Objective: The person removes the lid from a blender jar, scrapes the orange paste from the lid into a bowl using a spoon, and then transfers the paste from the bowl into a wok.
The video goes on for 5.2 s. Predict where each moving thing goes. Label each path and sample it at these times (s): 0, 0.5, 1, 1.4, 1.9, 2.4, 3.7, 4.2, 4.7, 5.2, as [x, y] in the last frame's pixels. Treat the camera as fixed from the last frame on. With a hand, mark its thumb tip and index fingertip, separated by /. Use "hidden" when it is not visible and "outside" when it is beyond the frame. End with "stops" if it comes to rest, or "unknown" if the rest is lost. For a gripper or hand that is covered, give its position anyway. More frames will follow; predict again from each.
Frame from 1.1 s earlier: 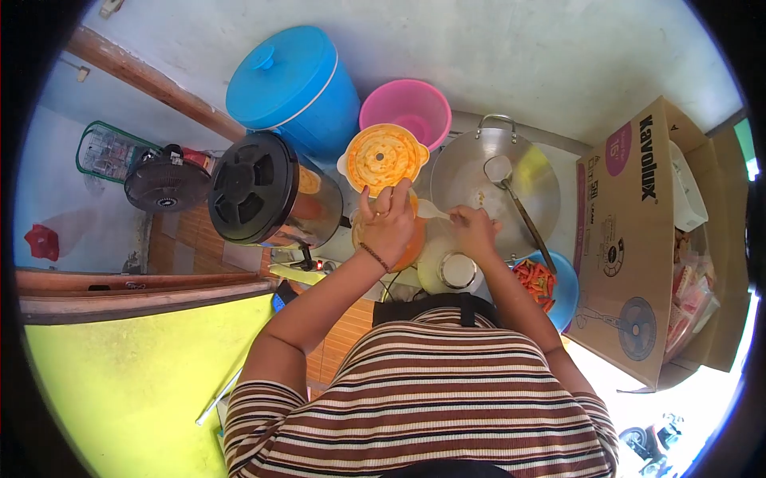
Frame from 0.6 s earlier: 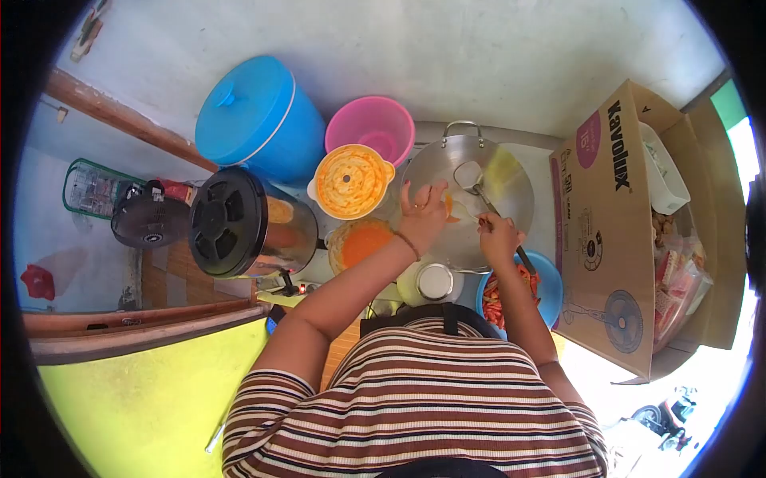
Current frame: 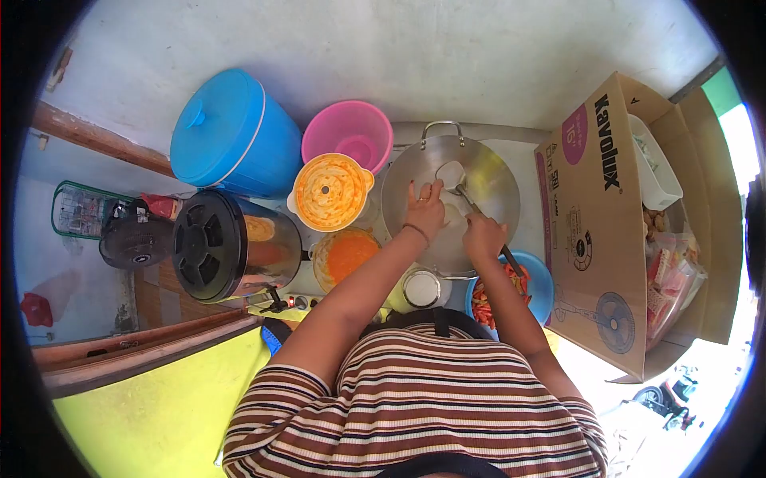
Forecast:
pale plastic spoon: [456, 202] [460, 206] [462, 207] [465, 209] [463, 212] [462, 209] [440, 222] [444, 221] [464, 218] [469, 231]
left hand: [443, 218]/[435, 208] [439, 212]/[442, 210] [439, 219]/[445, 210] [431, 232]/[430, 213] [417, 250]/[414, 231] [422, 247]/[420, 229] [426, 245]/[421, 229] [420, 247]/[415, 232] [420, 246]/[416, 230] [430, 249]/[428, 231]
right hand: [473, 228]/[469, 222] [479, 235]/[475, 232] [480, 228]/[477, 223] [479, 229]/[478, 223] [477, 234]/[475, 222] [475, 237]/[472, 220] [460, 243]/[455, 227] [463, 238]/[458, 227] [477, 242]/[473, 234] [479, 247]/[478, 243]

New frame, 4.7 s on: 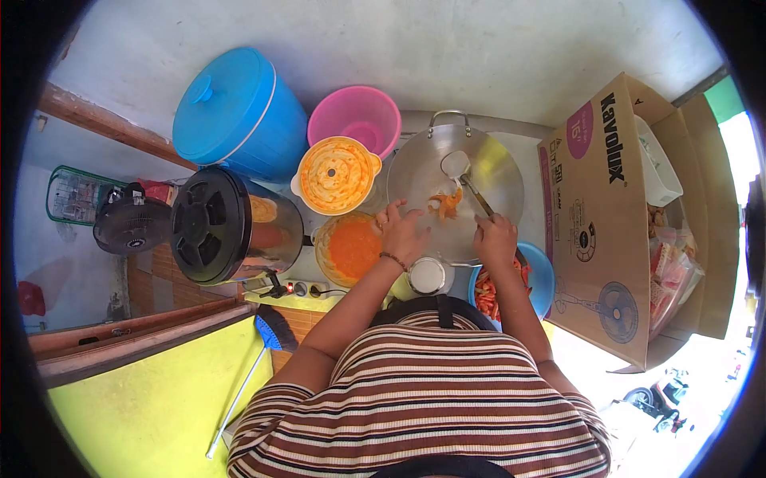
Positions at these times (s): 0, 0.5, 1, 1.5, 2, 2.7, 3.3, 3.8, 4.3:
white chopper lid smeared with orange paste: [335, 174] [335, 174] [335, 174] [335, 174] [335, 174] [335, 174] [343, 168] [382, 128] [380, 126]
pale plastic spoon: [470, 206] [475, 219] [471, 227] [467, 235] [462, 232] hidden hidden hidden hidden
left hand: [426, 232]/[423, 216] [437, 236]/[435, 217] [428, 245]/[425, 227] [422, 248]/[417, 232] [419, 245]/[413, 230] [377, 205]/[359, 178] [389, 189]/[363, 158] [400, 186]/[373, 155] [399, 186]/[372, 157]
right hand: [482, 231]/[479, 222] [485, 235]/[483, 232] [473, 247]/[472, 243] [476, 245]/[475, 237] [477, 246]/[478, 245] [388, 163]/[387, 171] [392, 157]/[387, 164] [422, 149]/[416, 151] [422, 146]/[417, 146]

